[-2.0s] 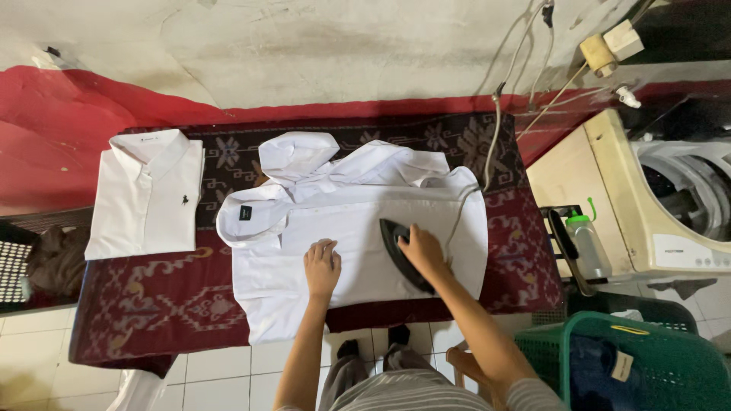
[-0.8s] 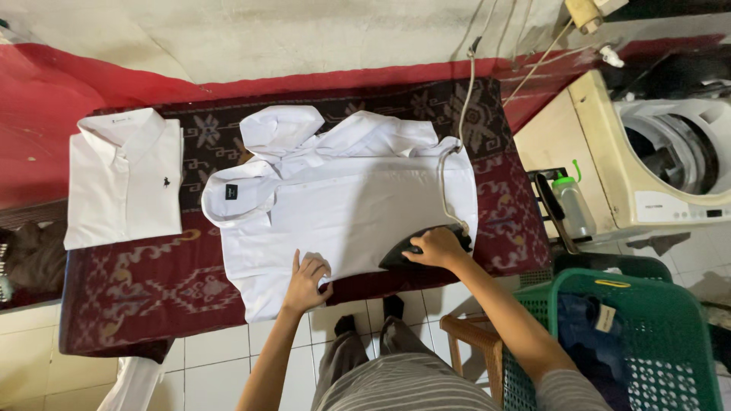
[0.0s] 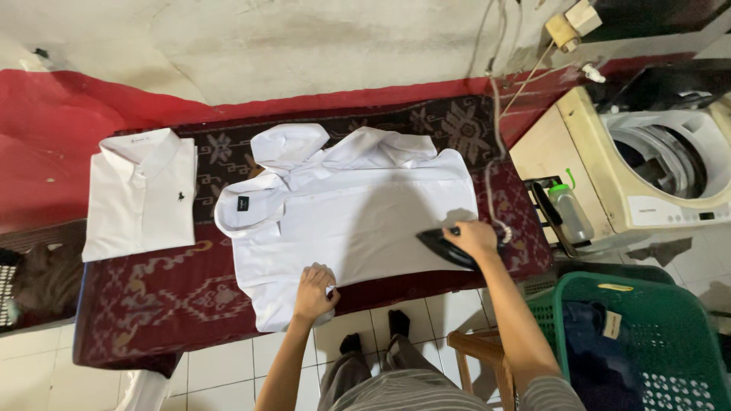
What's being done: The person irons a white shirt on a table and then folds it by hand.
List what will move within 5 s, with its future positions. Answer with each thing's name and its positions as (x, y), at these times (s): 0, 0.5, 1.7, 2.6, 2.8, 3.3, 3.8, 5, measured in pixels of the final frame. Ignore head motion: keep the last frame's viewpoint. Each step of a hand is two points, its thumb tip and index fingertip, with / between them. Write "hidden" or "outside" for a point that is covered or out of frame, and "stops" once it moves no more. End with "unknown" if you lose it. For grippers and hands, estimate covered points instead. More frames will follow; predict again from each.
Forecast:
black clothes iron: (455, 247) (469, 228) (382, 263) (380, 266) (374, 268) (387, 262) (394, 263) (422, 240)
left hand: (334, 290)/(331, 284) (332, 295)/(331, 289) (323, 295)/(316, 294) (324, 300)/(319, 301) (322, 300)/(317, 302) (319, 300)/(312, 305) (317, 271)/(308, 254) (292, 266)/(292, 253)
right hand: (444, 232)/(457, 229) (461, 210)/(474, 207) (362, 268)/(375, 260) (359, 268)/(373, 261) (353, 272)/(367, 264) (366, 267)/(381, 259) (372, 264)/(388, 257) (403, 234)/(417, 227)

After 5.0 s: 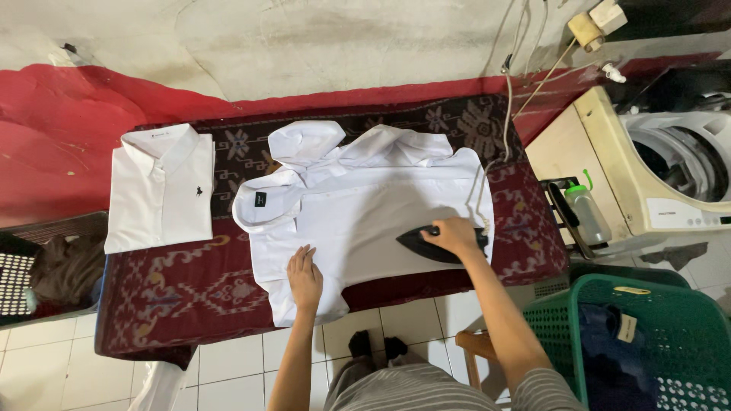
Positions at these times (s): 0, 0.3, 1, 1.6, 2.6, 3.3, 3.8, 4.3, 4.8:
black clothes iron: (441, 242) (380, 245) (434, 236) (387, 232) (397, 219) (425, 218) (392, 216) (396, 232) (389, 234)
left hand: (311, 264)/(312, 250) (309, 265)/(308, 249) (312, 265)/(312, 250) (309, 263)/(308, 251) (316, 224)/(316, 210) (316, 225)/(312, 213) (317, 226)/(313, 213) (317, 227)/(312, 215) (316, 227)/(307, 211)
right hand: (422, 235)/(436, 228) (358, 243)/(373, 236) (415, 225)/(431, 224) (365, 227)/(380, 223) (375, 210)/(391, 208) (414, 191)/(429, 200) (377, 197)/(393, 200) (381, 214)/(398, 218) (372, 217)/(389, 218)

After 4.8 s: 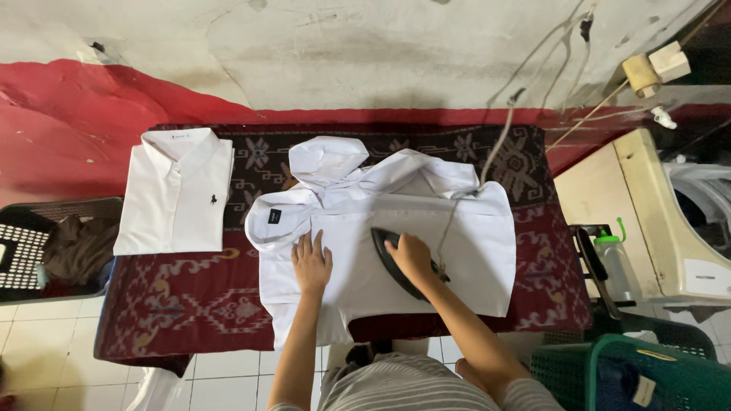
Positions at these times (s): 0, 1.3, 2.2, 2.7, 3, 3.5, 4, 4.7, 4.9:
black clothes iron: (401, 263) (381, 260) (375, 255) (365, 261) (350, 242) (359, 262) (352, 257) (354, 250) (356, 274)
left hand: (326, 248)/(319, 230) (317, 252)/(314, 240) (304, 226)/(298, 221) (301, 220)/(294, 218) (304, 232)/(287, 231) (292, 229)/(284, 226) (272, 238)/(263, 232) (268, 254)/(264, 261) (267, 256)/(263, 265)
right hand: (385, 243)/(403, 246) (362, 247)/(380, 247) (362, 234)/(379, 240) (347, 247)/(365, 247) (333, 223)/(351, 224) (340, 251)/(359, 249) (332, 250)/(349, 245) (333, 245)/(349, 239) (336, 279)/(349, 265)

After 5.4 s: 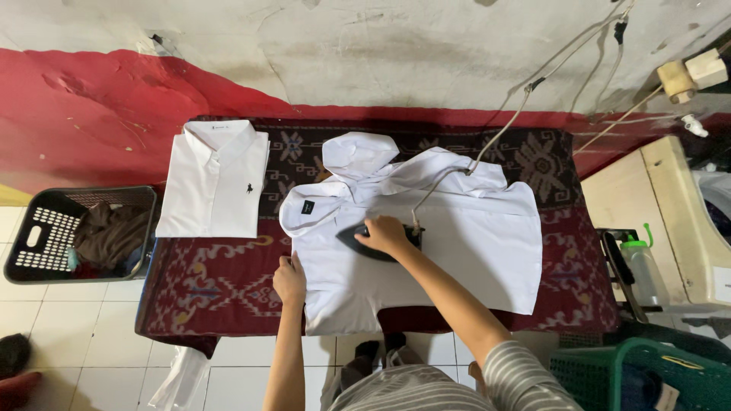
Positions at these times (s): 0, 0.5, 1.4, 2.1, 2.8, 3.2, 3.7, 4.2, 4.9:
black clothes iron: (378, 240) (373, 238) (363, 235) (355, 236) (337, 249) (334, 255) (343, 262) (382, 251) (383, 265)
left hand: (295, 253)/(292, 263) (294, 255)/(292, 265) (288, 257)/(291, 266) (295, 270)/(297, 277) (301, 277)/(298, 282) (301, 282)/(299, 286) (293, 280)/(298, 281) (302, 277)/(302, 281) (298, 270)/(287, 272)
right hand: (357, 237)/(371, 228) (351, 240)/(364, 228) (339, 234)/(354, 224) (332, 235)/(347, 226) (312, 253)/(325, 240) (310, 261)/(324, 248) (322, 268)/(334, 253) (359, 251)/(375, 240) (361, 265)/(376, 256)

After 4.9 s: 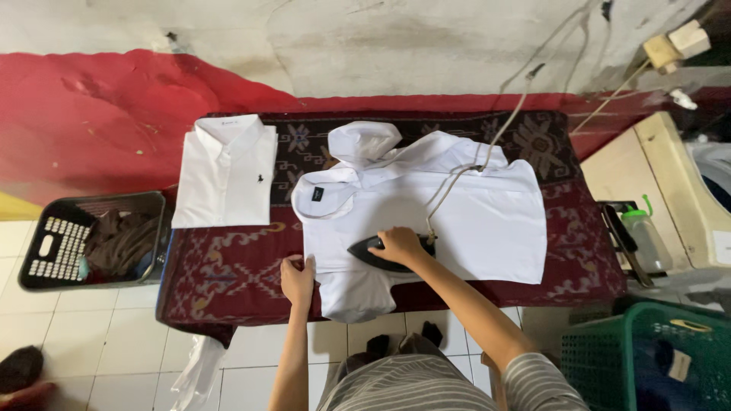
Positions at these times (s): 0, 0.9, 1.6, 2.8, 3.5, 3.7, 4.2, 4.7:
black clothes iron: (392, 251) (538, 233) (564, 135) (540, 136) stops
white shirt with black collar label: (418, 218) (418, 218) (418, 218) (425, 217) (422, 226) (422, 233) (422, 236) (427, 232)
left hand: (310, 258)/(299, 261) (429, 215)/(425, 212) (474, 195)/(472, 193) (371, 240)/(362, 237) (312, 261)/(307, 269) (316, 278)/(306, 283) (311, 278)/(307, 284) (307, 282)/(303, 274)
right hand: (370, 250)/(385, 241) (530, 209)/(547, 217) (593, 129)/(582, 133) (533, 235)/(555, 232) (539, 271)/(540, 271) (537, 289)/(539, 290) (543, 276)/(548, 274) (526, 265)/(540, 252)

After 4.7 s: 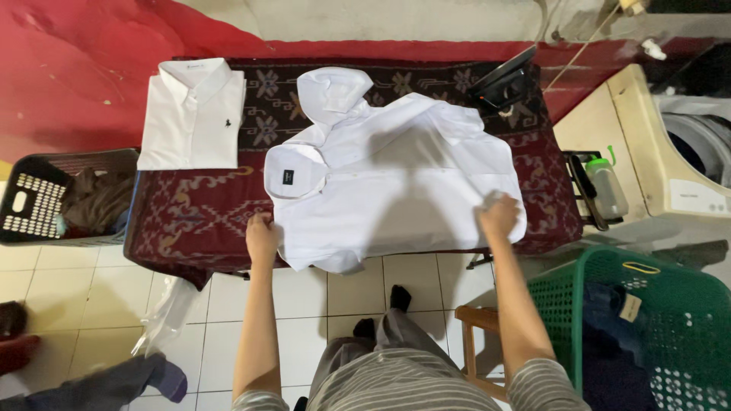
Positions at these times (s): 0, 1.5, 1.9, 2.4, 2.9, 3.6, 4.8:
white shirt with black collar label: (392, 178) (390, 191) (388, 188) (389, 193) (389, 189) (379, 185) (383, 178)
left hand: (273, 223)/(270, 216) (302, 134)/(297, 133) (339, 126)/(337, 115) (357, 130)/(363, 115) (367, 117)/(367, 110) (439, 115)/(435, 102) (454, 103)/(450, 90)
right hand: (484, 208)/(497, 195) (399, 145)/(393, 131) (425, 137)/(430, 112) (435, 110)/(433, 98) (434, 113)/(441, 95) (480, 115)/(482, 118) (501, 128)/(508, 128)

